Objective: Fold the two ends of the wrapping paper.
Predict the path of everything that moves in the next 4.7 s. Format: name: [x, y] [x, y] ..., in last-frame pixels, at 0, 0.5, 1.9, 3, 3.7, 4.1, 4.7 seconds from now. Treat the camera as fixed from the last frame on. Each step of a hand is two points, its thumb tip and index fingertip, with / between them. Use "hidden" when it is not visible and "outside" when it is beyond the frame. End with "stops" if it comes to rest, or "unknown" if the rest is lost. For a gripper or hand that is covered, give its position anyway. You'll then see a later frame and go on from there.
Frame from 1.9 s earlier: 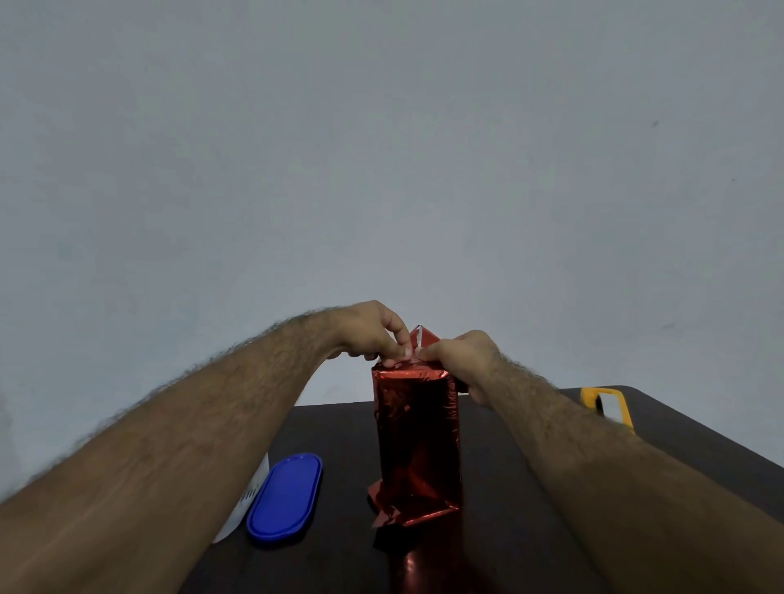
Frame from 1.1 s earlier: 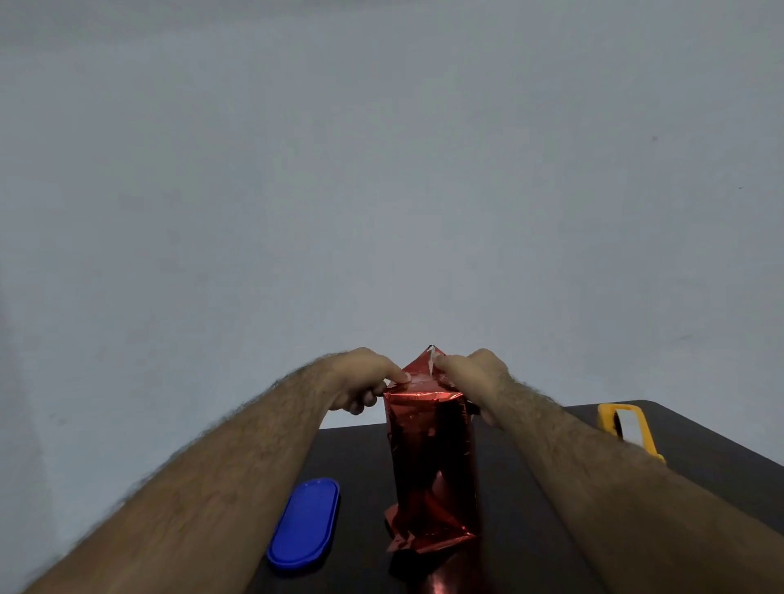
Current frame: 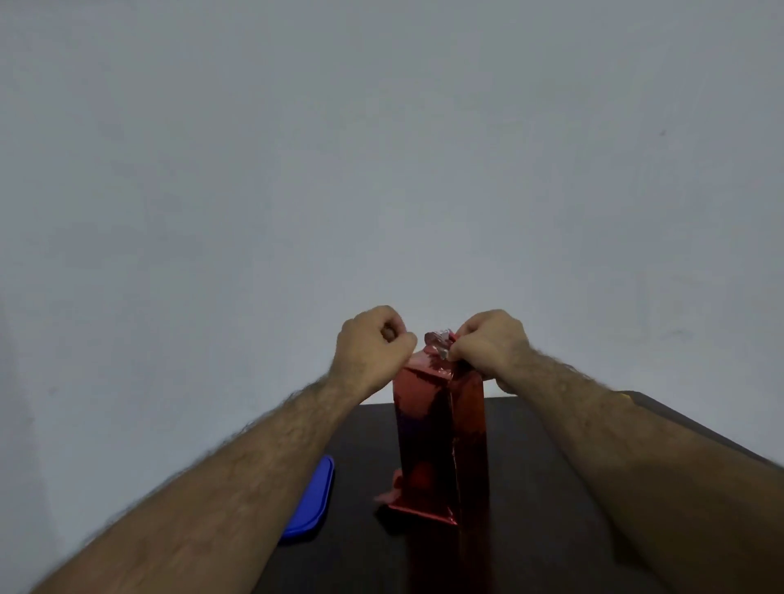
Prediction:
left hand: [409, 337]/[405, 338] [428, 401]/[420, 371] [417, 339]/[422, 352] [414, 341]/[413, 345] [413, 339]/[423, 352] [416, 341]/[422, 355] [422, 336]/[427, 349]
right hand: [451, 357]/[454, 350] [425, 337]/[439, 333] [440, 341]/[441, 344] [441, 334]/[439, 329] [434, 338]/[429, 330] [435, 336]/[430, 338] [431, 331]/[434, 340]

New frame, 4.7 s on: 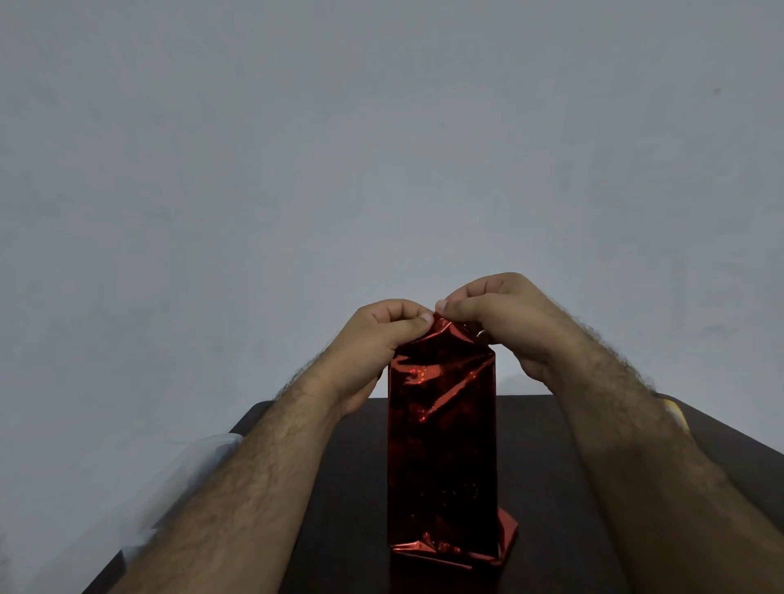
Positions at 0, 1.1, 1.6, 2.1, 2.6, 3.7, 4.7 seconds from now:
box wrapped in red foil paper: [443, 446] [465, 450] [478, 454] [476, 456] [477, 455] [477, 465] [478, 458]
left hand: [428, 315]/[432, 332] [454, 388]/[435, 310] [442, 357]/[449, 336] [451, 359]/[470, 345] [464, 370]/[476, 352] [496, 399]/[492, 352] [492, 404]/[486, 348]
right hand: [440, 309]/[443, 320] [455, 351]/[459, 341] [480, 352]/[487, 336] [480, 352]/[491, 339] [531, 324]/[525, 329] [713, 476]/[718, 468] [691, 480]/[731, 496]

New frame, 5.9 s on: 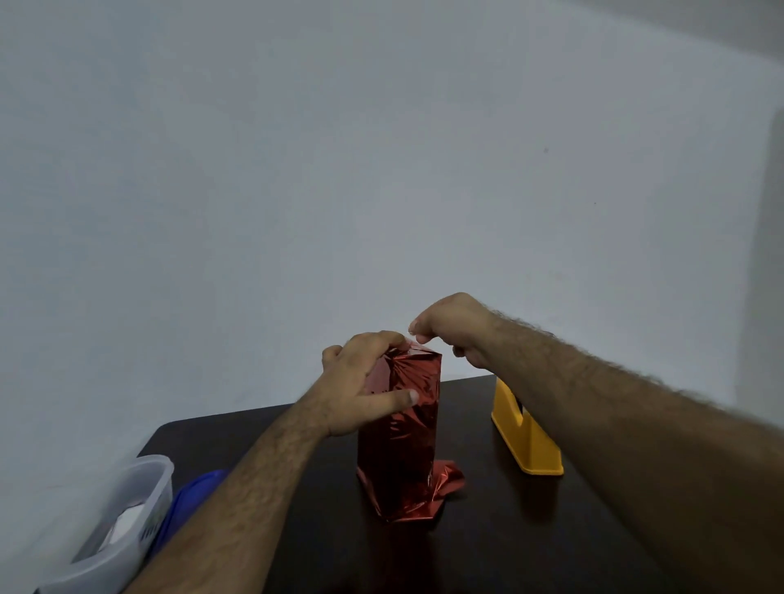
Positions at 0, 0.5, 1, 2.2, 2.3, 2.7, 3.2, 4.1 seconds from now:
box wrapped in red foil paper: [399, 435] [398, 435] [398, 435] [400, 435] [400, 436] [420, 416] [394, 426] [385, 416]
left hand: [413, 392]/[409, 342] [410, 388]/[412, 340] [407, 386]/[405, 341] [422, 381]/[411, 339] [432, 390]/[412, 342] [445, 409]/[400, 314] [397, 430]/[314, 391] [378, 485]/[353, 414]
right hand: [423, 333]/[416, 333] [417, 345]/[424, 340] [411, 341]/[434, 332] [432, 356]/[415, 370] [436, 358]/[422, 370] [422, 308]/[428, 368] [426, 427]/[411, 430] [428, 312]/[408, 315]

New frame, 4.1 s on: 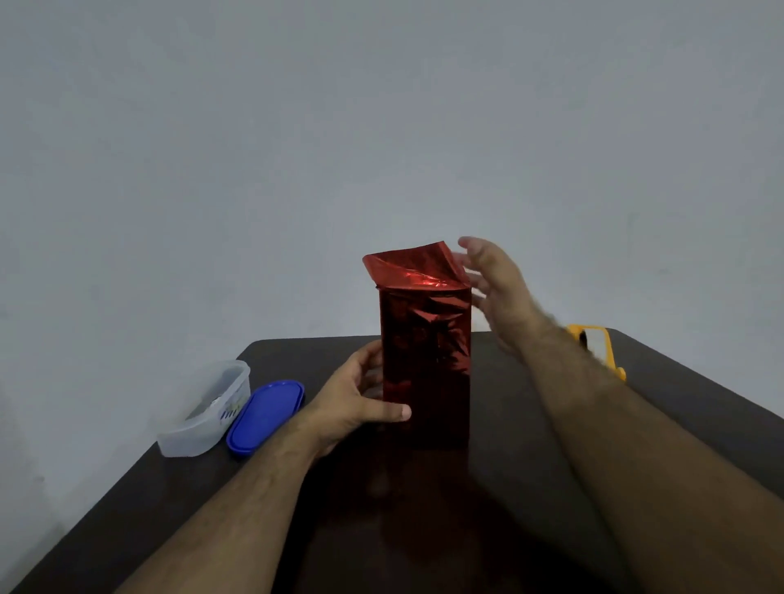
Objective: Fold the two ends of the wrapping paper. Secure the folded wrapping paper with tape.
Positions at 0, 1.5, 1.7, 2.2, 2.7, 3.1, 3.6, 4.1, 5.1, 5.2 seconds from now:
box wrapped in red foil paper: [425, 352] [436, 339] stops
left hand: [408, 412]/[395, 346] [413, 308]/[398, 254] [415, 310]/[399, 252] [413, 280]/[391, 239] [396, 248]/[404, 243] [399, 215]/[406, 223] [517, 233]/[464, 251] [495, 235]/[458, 241] [385, 253]/[387, 256] [387, 244]/[392, 245]
right hand: [463, 244]/[453, 251] [403, 235]/[424, 252] [428, 256]/[442, 263] [447, 198]/[452, 238] [457, 219]/[463, 226] [467, 176]/[451, 235] [476, 345]/[438, 286] [472, 344]/[441, 305] stops

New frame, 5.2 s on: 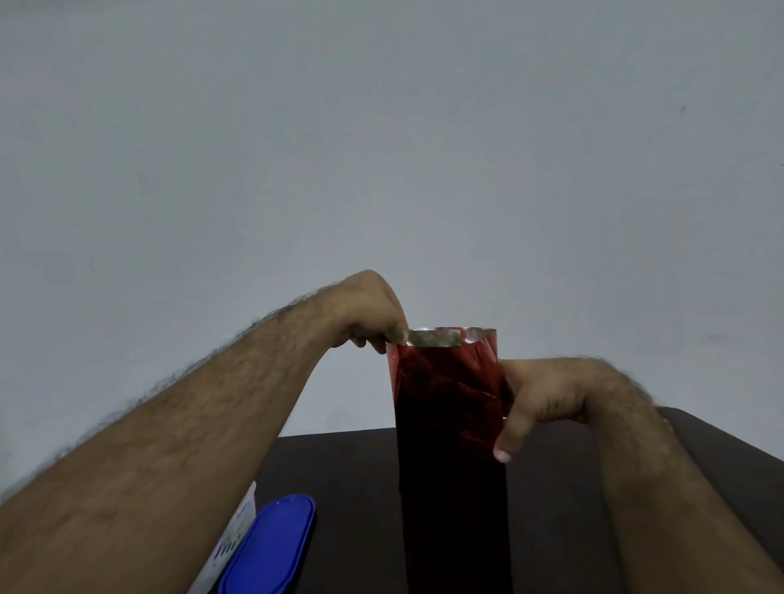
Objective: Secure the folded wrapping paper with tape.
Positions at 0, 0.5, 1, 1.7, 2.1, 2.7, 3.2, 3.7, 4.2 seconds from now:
box wrapped in red foil paper: [451, 461] [441, 463] [441, 474] [442, 471] [440, 473] stops
left hand: [392, 342]/[398, 343] [358, 378]/[372, 382] [386, 376]/[398, 382] [396, 377]/[414, 387] [414, 391]/[417, 388] [419, 393]/[421, 386] [418, 390]/[433, 380] [418, 390]/[436, 379] [431, 399]/[420, 364]
right hand: [505, 460]/[458, 407] [472, 426]/[444, 336] [440, 371]/[446, 370] [439, 377]/[451, 376] [426, 372]/[422, 370] [430, 414]/[420, 387] [435, 347]/[440, 366] [475, 349]/[457, 340] [431, 404]/[426, 393]

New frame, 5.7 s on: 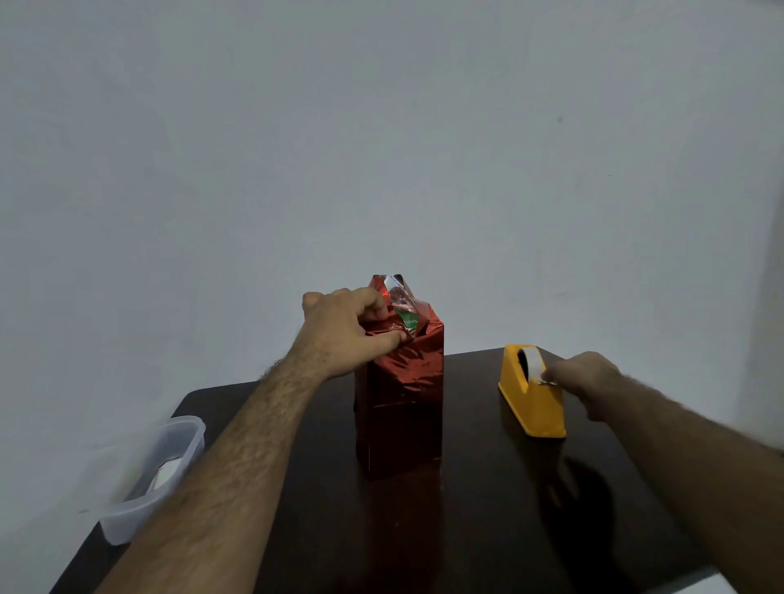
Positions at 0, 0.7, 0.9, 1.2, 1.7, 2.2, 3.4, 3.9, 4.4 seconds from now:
piece of clear tape: hidden hidden hidden hidden [548, 393] [537, 402] [392, 320] [396, 322] [400, 323]
left hand: [405, 332]/[385, 317] [403, 332]/[380, 317] [402, 332]/[379, 317] [403, 331]/[379, 318] [404, 330]/[381, 316] [403, 332]/[381, 319] [398, 329]/[357, 292] [397, 329]/[362, 290] [399, 329]/[364, 290]
right hand: [548, 384]/[572, 381] [539, 367]/[540, 372] [541, 380]/[551, 385] [542, 386]/[560, 400] [553, 397]/[559, 405] [536, 405]/[537, 416] [394, 315]/[401, 306] unknown

